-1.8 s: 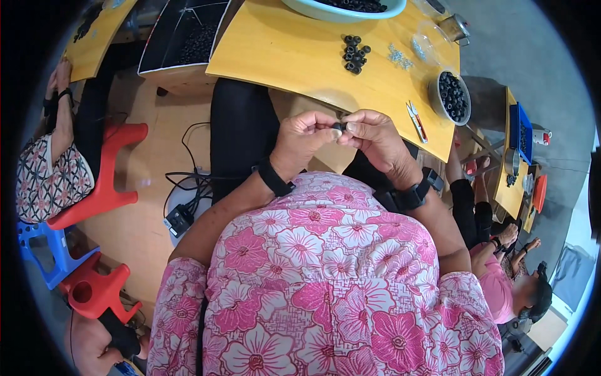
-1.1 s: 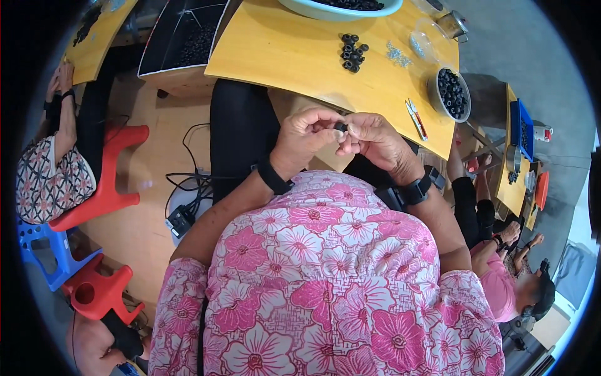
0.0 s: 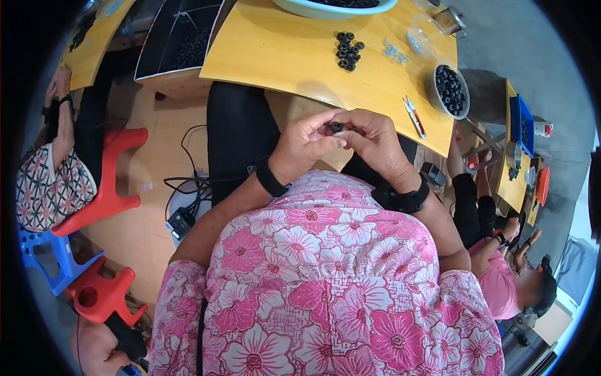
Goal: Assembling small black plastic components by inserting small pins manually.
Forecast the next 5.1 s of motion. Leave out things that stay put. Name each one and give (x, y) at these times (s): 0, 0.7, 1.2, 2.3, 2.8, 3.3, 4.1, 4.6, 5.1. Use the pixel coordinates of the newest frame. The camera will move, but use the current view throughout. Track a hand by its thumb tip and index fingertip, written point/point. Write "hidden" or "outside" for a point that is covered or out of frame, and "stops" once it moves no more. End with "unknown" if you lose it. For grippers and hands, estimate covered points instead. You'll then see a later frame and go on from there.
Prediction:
small black plastic assembly: (336, 127) (339, 126) (443, 97) hidden hidden hidden hidden hidden hidden
small black plastic cap: (350, 67) (350, 67) (350, 67) (351, 66) (350, 76) (340, 106) (335, 114) stops
left hand: (342, 142)/(347, 114) (346, 139)/(348, 112) (328, 141)/(338, 123) (332, 134)/(340, 116) (332, 132)/(339, 117) (331, 116)/(335, 108) (326, 118)/(331, 118) stops
right hand: (340, 137)/(335, 122) (344, 135)/(335, 123) (437, 101)/(443, 99) (347, 79)/(351, 71) (347, 87)/(348, 78) (341, 117)/(337, 107) (390, 76)/(391, 72) (391, 78)/(390, 76) (378, 64)/(377, 57)

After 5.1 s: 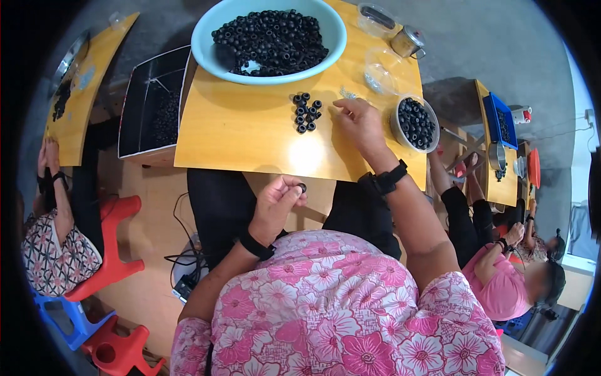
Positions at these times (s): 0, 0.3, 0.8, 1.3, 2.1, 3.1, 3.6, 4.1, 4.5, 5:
thin black plastic ring: hidden (321, 111) (317, 116) (317, 116) (317, 116) (317, 116) (317, 116) (318, 119) (327, 135) (316, 178)
small metal pin: hidden hidden hidden hidden (308, 181) (307, 194) hidden hidden hidden hidden
left hand: (298, 189)/(302, 185) (298, 190)/(302, 186) (299, 190)/(303, 186) (301, 189)/(304, 183) (301, 192)/(304, 182) (304, 203)/(308, 193) (303, 197)/(304, 188) stops
right hand: (338, 114)/(337, 106) (326, 112)/(322, 106) (330, 114)/(331, 112) (343, 138)/(343, 138) (315, 185)/(311, 175) (308, 195)/(303, 187) (326, 139)/(325, 133) (324, 122)/(322, 115) (331, 136)/(328, 134) (322, 177)/(319, 171)

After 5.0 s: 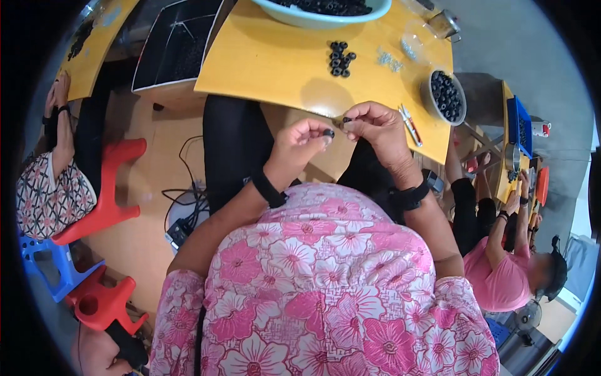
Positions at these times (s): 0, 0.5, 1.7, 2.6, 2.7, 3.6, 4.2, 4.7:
small black plastic cap: (329, 133) (330, 139) (330, 140) (329, 141) (329, 142) (332, 148) (332, 152) (332, 145)
thin black plastic ring: (347, 120) (336, 137) (333, 142) (332, 142) (332, 143) hidden hidden hidden
left hand: (327, 140)/(329, 133) (328, 147)/(330, 138) (326, 147)/(327, 139) (325, 149)/(326, 141) (325, 149)/(326, 142) (326, 155)/(330, 146) (328, 158)/(330, 149) (328, 156)/(332, 136)
right hand: (350, 125)/(348, 119) (344, 137)/(338, 132) (338, 140)/(333, 135) (339, 138)/(334, 135) (339, 138)/(333, 135) (343, 145)/(332, 152) (341, 147)/(334, 158) (336, 149)/(327, 145)

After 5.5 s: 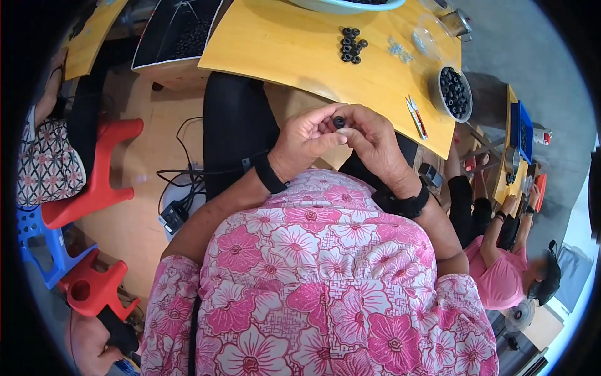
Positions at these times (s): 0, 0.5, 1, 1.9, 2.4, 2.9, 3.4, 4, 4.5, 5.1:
left hand: (344, 139)/(347, 109) (341, 136)/(346, 111) (336, 136)/(340, 127) (339, 142)/(344, 118) (341, 138)/(350, 114) (341, 138)/(348, 117) (338, 134)/(345, 118) (335, 133)/(341, 122) (334, 132)/(340, 123) (340, 136)/(344, 112)
right hand: (344, 133)/(338, 118) (342, 129)/(334, 119) (349, 125)/(339, 137) (340, 138)/(332, 129) (341, 134)/(334, 124) (343, 136)/(334, 127) (355, 120)/(341, 131) (353, 118)/(341, 134) (348, 120)/(341, 135) (343, 129)/(334, 126)

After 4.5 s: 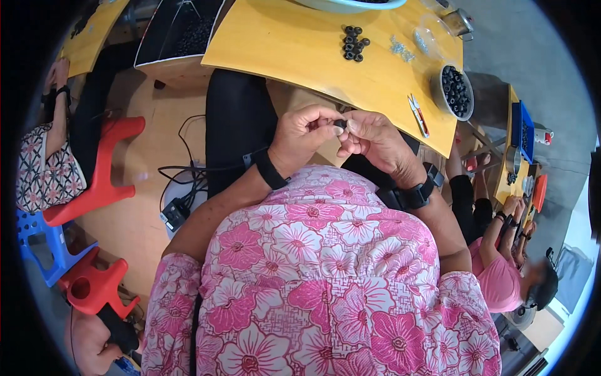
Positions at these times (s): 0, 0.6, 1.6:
left hand: (336, 131)/(341, 122) (341, 136)/(345, 111) (343, 132)/(348, 111)
right hand: (350, 120)/(343, 134) (345, 128)/(336, 125) (343, 131)/(335, 121)

